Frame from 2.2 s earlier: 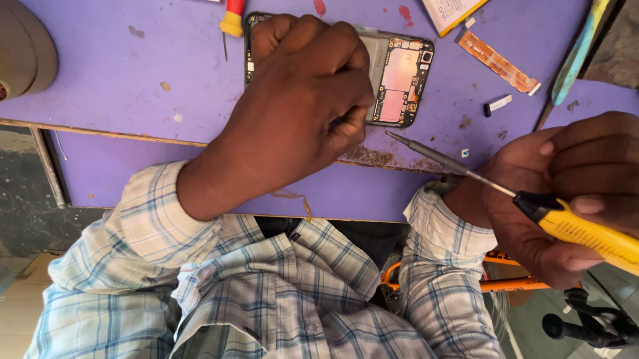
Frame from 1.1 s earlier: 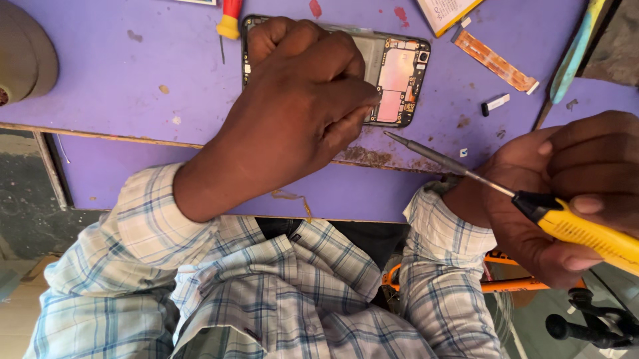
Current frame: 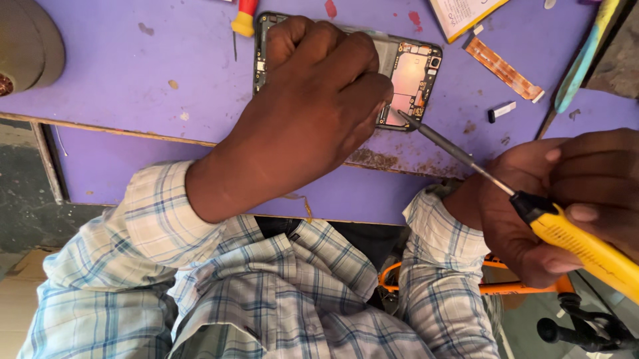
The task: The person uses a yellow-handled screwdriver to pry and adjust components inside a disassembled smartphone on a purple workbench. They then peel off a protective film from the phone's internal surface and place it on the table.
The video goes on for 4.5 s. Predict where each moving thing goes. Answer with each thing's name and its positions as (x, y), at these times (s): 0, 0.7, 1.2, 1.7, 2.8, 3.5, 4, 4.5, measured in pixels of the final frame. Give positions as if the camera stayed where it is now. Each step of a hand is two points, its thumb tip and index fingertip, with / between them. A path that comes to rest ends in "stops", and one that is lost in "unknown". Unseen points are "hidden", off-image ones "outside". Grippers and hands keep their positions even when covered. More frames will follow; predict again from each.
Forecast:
yellow-handled soldering iron: (547, 221) (539, 216) (530, 213) (531, 213) (534, 210) (543, 212) (546, 215) (551, 219)
right hand: (570, 255)/(576, 214) (565, 250)/(552, 209) (538, 244)/(543, 200) (536, 239)/(550, 196) (555, 244)/(542, 201) (573, 250)/(579, 207) (565, 251)/(572, 218) (558, 256)/(575, 242)

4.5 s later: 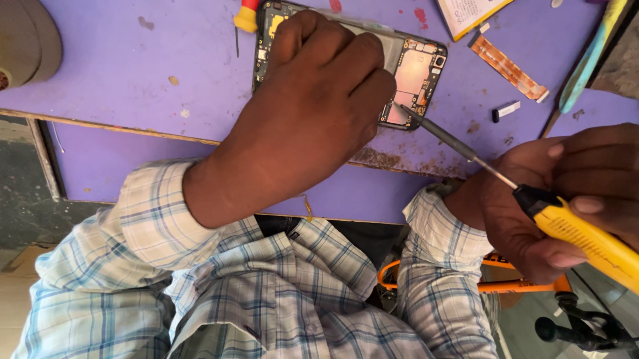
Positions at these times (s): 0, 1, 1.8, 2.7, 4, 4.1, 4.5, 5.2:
yellow-handled soldering iron: (551, 216) outside outside hidden hidden hidden hidden hidden
disassembled smartphone: (359, 68) (359, 68) (359, 68) (377, 46) (364, 69) stops
left hand: (364, 109)/(364, 96) (248, 23)/(246, 7) (321, 45)/(318, 15) (348, 125)/(288, 5) (331, 145)/(309, 145) (330, 137)/(312, 130) (332, 99)/(329, 84) (333, 99)/(329, 86)
right hand: (558, 254)/(575, 240) outside outside (400, 123)/(460, 111) (321, 155)/(458, 123) (318, 163)/(452, 121) (352, 117)/(459, 73) (405, 107)/(501, 73)

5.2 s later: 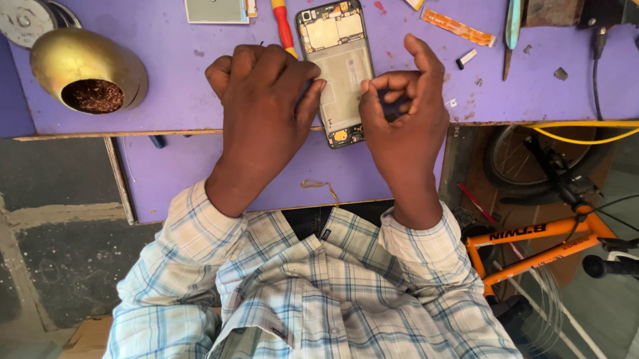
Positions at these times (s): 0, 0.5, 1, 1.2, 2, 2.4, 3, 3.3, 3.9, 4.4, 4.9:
left hand: (318, 87)/(313, 76) (353, 100)/(354, 93) (352, 97)/(358, 82) (352, 97)/(362, 80) (351, 96)/(362, 78) (351, 95)/(364, 70) (355, 96)/(360, 75) (355, 93)/(355, 67) (353, 94)/(358, 70) (352, 93)/(354, 84) (346, 99)/(365, 80)
right hand: (366, 85)/(409, 44) (385, 85)/(428, 44) (374, 98)/(411, 50) (378, 88)/(412, 43) (365, 95)/(404, 38) (373, 92)/(409, 42) (383, 94)/(411, 42) (365, 100)/(401, 41) (362, 96)/(387, 50) (386, 84)/(397, 49) (383, 83)/(380, 73)

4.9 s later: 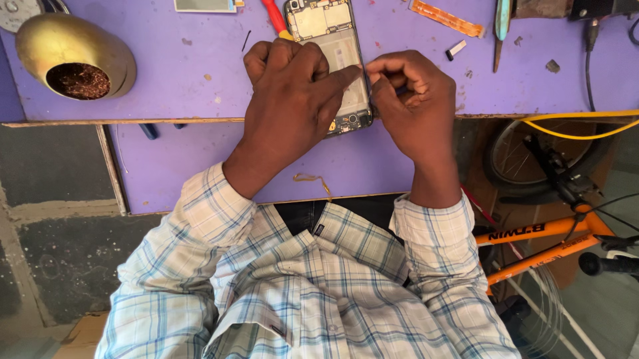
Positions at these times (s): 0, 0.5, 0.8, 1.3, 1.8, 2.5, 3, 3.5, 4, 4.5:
left hand: (339, 91)/(357, 72) (342, 87)/(352, 67) (341, 88)/(354, 66) (338, 86)/(347, 69) (341, 86)/(350, 68) (339, 103)/(349, 72) (337, 92)/(344, 71) (330, 79)/(343, 68) (333, 70)/(330, 66) (336, 69)/(326, 65)
right hand: (376, 76)/(373, 65) (371, 80)/(369, 68) (347, 88)/(364, 71) (363, 76)/(367, 72) (364, 73)/(386, 56) (366, 74)/(388, 55) (364, 75)/(387, 55) (365, 78)/(386, 51) (362, 77)/(384, 48) (364, 82)/(385, 49)

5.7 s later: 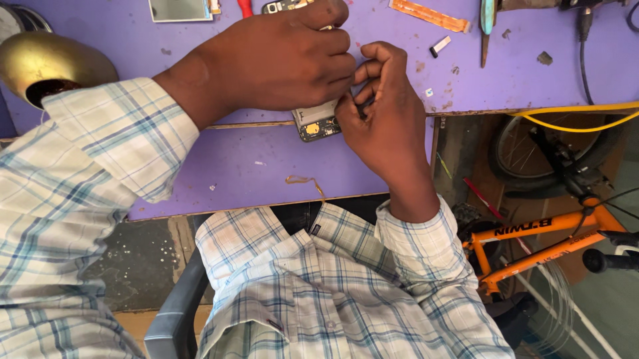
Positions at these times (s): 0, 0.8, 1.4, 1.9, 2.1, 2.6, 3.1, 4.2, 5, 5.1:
disassembled smartphone: (309, 66) (302, 68) (304, 69) (302, 69) (301, 69) stops
left hand: (321, 78)/(317, 74) (315, 77)/(317, 68) (318, 80)/(327, 66) (317, 78)/(325, 68) (316, 77)/(320, 68) (317, 78)/(318, 68) (312, 77)/(321, 65) (317, 86)/(323, 74) (319, 84)/(341, 71) (319, 84)/(333, 72)
right hand: (343, 100)/(367, 48) (352, 95)/(354, 78) (324, 98)/(350, 86) (341, 89)/(350, 85) (345, 89)/(350, 86) (347, 89)/(353, 83) (338, 98)/(346, 83) (338, 101)/(345, 79) (334, 98)/(348, 80) (333, 99)/(350, 77)

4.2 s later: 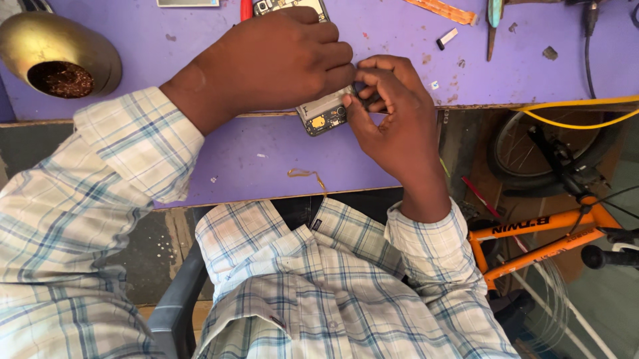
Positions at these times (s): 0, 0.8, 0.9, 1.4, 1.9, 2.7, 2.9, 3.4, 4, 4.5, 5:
disassembled smartphone: (305, 62) (306, 63) (305, 63) (304, 67) (304, 69) (304, 63) (303, 65) (304, 66) (303, 64) (303, 67) (301, 78)
left hand: (326, 80)/(331, 68) (328, 78)/(350, 65) (328, 78)/(342, 66) (322, 83)/(345, 66) (321, 86)/(328, 72) (321, 82)/(335, 71) (321, 84)/(333, 78) (320, 85)/(329, 81) (318, 79)/(321, 74) (321, 83)/(333, 72) (326, 101)/(326, 90)
right hand: (346, 96)/(354, 73) (342, 93)/(356, 74) (341, 93)/(359, 71) (354, 87)/(358, 73) (353, 84)/(359, 76) (351, 80)/(358, 73) (350, 80)/(361, 74) (351, 77)/(363, 77) (370, 79)/(365, 72) (310, 122)/(351, 65) (297, 140)/(355, 66)

